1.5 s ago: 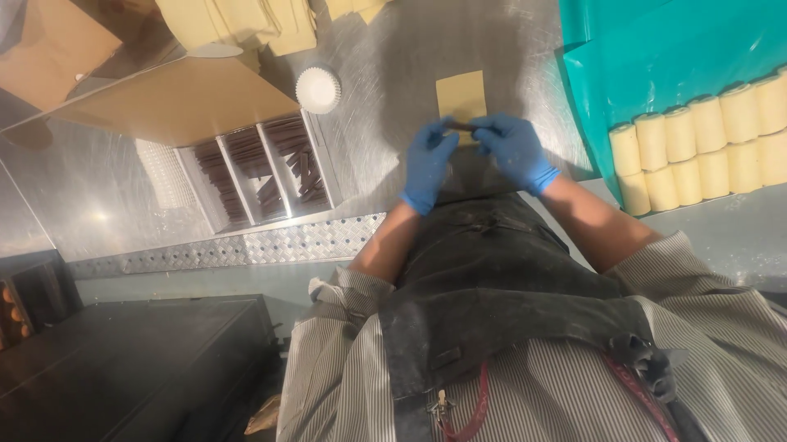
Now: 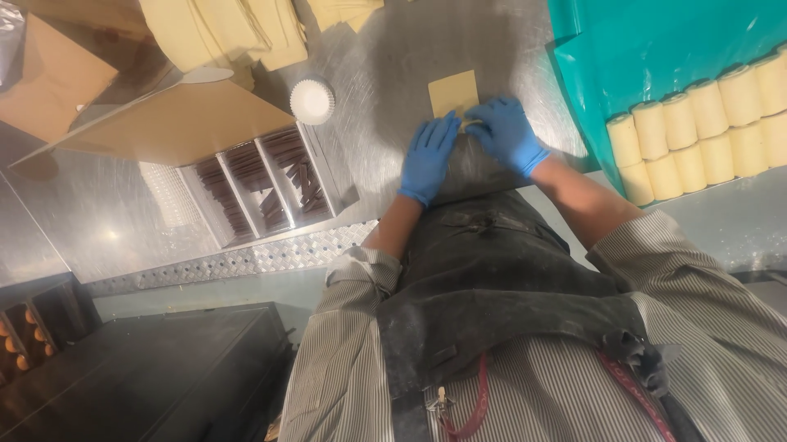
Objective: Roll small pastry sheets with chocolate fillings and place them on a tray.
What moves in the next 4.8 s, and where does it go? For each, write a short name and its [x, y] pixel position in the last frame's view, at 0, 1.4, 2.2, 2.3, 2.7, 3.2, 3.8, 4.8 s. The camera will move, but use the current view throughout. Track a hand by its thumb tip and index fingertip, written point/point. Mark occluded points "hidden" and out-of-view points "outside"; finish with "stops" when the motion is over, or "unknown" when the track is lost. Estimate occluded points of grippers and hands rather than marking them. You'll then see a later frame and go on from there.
yellow pastry sheet: [455, 101] [459, 97] [453, 99] [451, 97] [441, 134] [551, 142] outside hidden
left hand: [449, 142]/[461, 119] [459, 108]/[453, 80] [408, 164]/[399, 141] [409, 157]/[403, 138] [391, 127]/[448, 102] [511, 77]/outside [477, 105]/[476, 81] [323, 196]/[291, 178]
right hand: [466, 129]/[469, 119] [471, 106]/[467, 91] [440, 123]/[442, 84] [440, 112]/[441, 79] [413, 122]/[414, 51] [523, 168]/[567, 93] outside [743, 91]/[742, 91]

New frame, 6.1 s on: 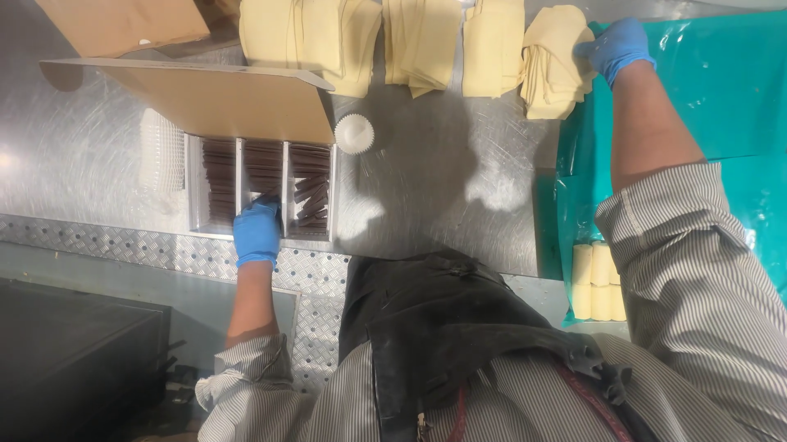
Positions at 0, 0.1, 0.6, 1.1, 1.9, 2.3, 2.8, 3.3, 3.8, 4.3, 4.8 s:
yellow pastry sheet: [559, 44] [563, 45] [511, 129] [468, 160] [455, 165] [441, 179] [438, 176] [438, 176] [438, 176] [439, 174] [443, 173]
dark chocolate stick: hidden hidden [310, 174] [453, 205] [509, 190] [506, 190] [460, 193] [442, 202] [442, 202] hidden hidden
left hand: [266, 216]/[270, 211] [264, 215]/[267, 213] [315, 193]/[323, 181] [447, 213]/[450, 194] [456, 180]/[436, 172] [432, 204]/[413, 180] [443, 222]/[448, 207] [430, 205]/[430, 200] [432, 211]/[429, 211] [427, 202]/[430, 196] [433, 224]/[440, 198]
right hand: [580, 48]/[601, 46] [589, 44]/[600, 32] [528, 125]/[522, 103] [483, 201]/[497, 179] [521, 192]/[522, 188] [519, 196]/[517, 189] [473, 195]/[475, 190] [451, 203]/[454, 200] [450, 214]/[458, 204] [449, 200]/[453, 198] [443, 223]/[444, 199]

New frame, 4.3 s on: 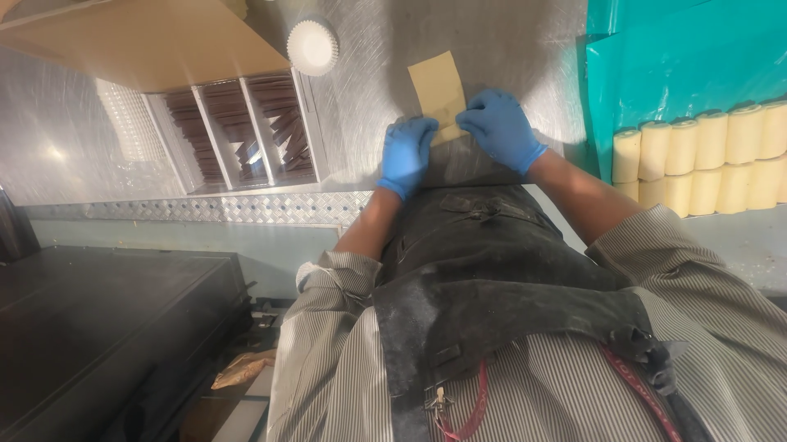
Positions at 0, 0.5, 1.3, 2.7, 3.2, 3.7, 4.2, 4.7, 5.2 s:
dark chocolate stick: hidden hidden [292, 129] [448, 123] hidden hidden hidden hidden hidden
left hand: [434, 133]/[437, 125] [448, 156]/[450, 124] [298, 150]/[300, 151] [445, 138]/[445, 121] [446, 136]/[447, 119] [451, 131]/[456, 112] [453, 120]/[453, 100] [444, 121]/[446, 100] [447, 120]/[446, 99]
right hand: [460, 126]/[465, 121] [459, 154]/[455, 125] [519, 140]/[520, 126] [454, 121]/[454, 115] [457, 136]/[452, 116] [454, 109]/[453, 100] [456, 115]/[458, 99] [456, 109]/[452, 95] [457, 115]/[457, 89]

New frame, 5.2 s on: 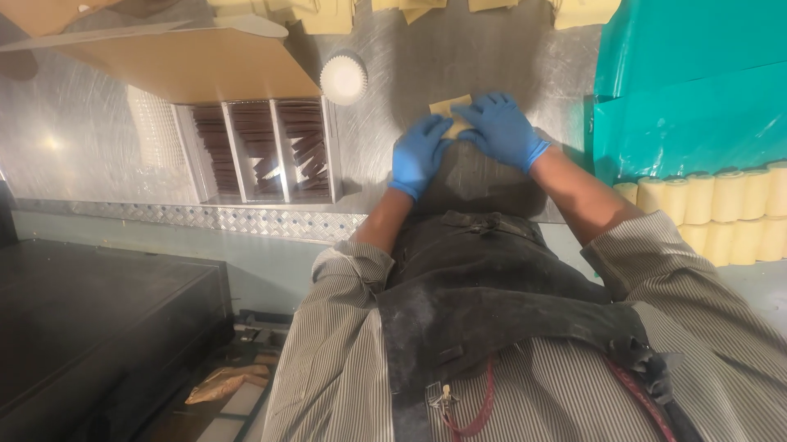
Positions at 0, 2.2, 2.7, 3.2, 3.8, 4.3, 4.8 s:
yellow pastry sheet: [453, 117] outside hidden hidden hidden hidden hidden
yellow pastry sheet: hidden outside outside outside outside [466, 79] [453, 106]
left hand: [448, 140]/[449, 121] [540, 126]/[551, 120] [420, 119]/[423, 108] [293, 156]/[278, 139] [301, 156]/[280, 137] [435, 90]/[452, 97] [443, 144]/[434, 134]
right hand: [458, 137]/[459, 113] outside outside [652, 52]/[667, 8] outside [471, 68]/[477, 60] [468, 137]/[479, 120]

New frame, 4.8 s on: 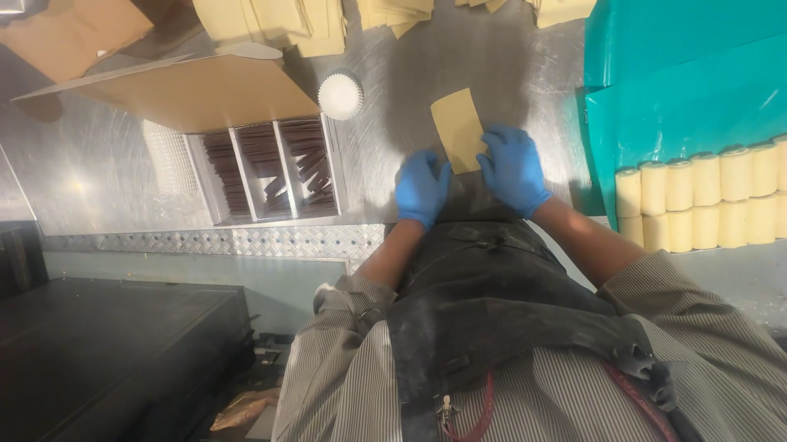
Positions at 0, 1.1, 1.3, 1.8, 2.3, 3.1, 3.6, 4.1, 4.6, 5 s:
yellow pastry sheet: [460, 130] [424, 174] [424, 174] [424, 174] [424, 174] [424, 174] [422, 146] [427, 138] stops
dark chocolate stick: hidden hidden [327, 182] [385, 172] [448, 160] [436, 169] [436, 169] hidden hidden hidden
left hand: [452, 164]/[441, 155] [327, 194]/[327, 186] [325, 190]/[325, 179] [422, 190]/[422, 175] [435, 178]/[428, 180] [428, 176]/[425, 169] [430, 185]/[427, 178] [439, 185]/[436, 163] [446, 191]/[441, 160] [317, 176]/[315, 169]
right hand: [475, 157]/[485, 140] [488, 183]/[483, 171] [486, 178]/[483, 167] [442, 185]/[441, 188] [460, 154]/[463, 146] [447, 167]/[446, 162] [452, 181]/[451, 169] [443, 161]/[449, 158] [446, 188]/[443, 159] [471, 180]/[472, 155]

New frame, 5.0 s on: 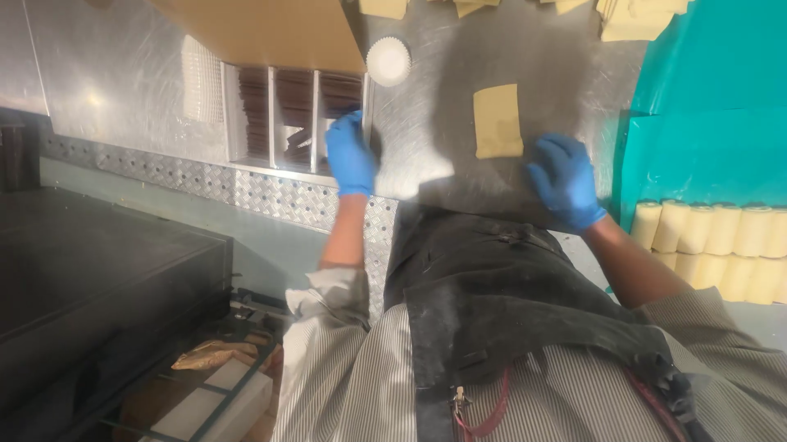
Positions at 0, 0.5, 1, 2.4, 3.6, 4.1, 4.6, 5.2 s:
yellow pastry sheet: [498, 122] [498, 122] [498, 122] [500, 114] [506, 125] [507, 130] [506, 103] [501, 140]
dark chocolate stick: hidden [335, 127] [495, 128] hidden hidden hidden hidden hidden
left hand: [367, 130]/[365, 123] [336, 129]/[333, 129] [486, 137]/[482, 132] [493, 145]/[497, 130] [493, 149]/[503, 127] [498, 139]/[497, 128] [463, 162]/[457, 134] [459, 120]/[507, 124]
right hand: [527, 169]/[536, 144] [544, 157]/[550, 144] [510, 129]/[508, 124] [512, 138]/[517, 138] [510, 143]/[515, 126] [508, 137]/[511, 129] [476, 111]/[507, 59] [499, 150]/[516, 82]

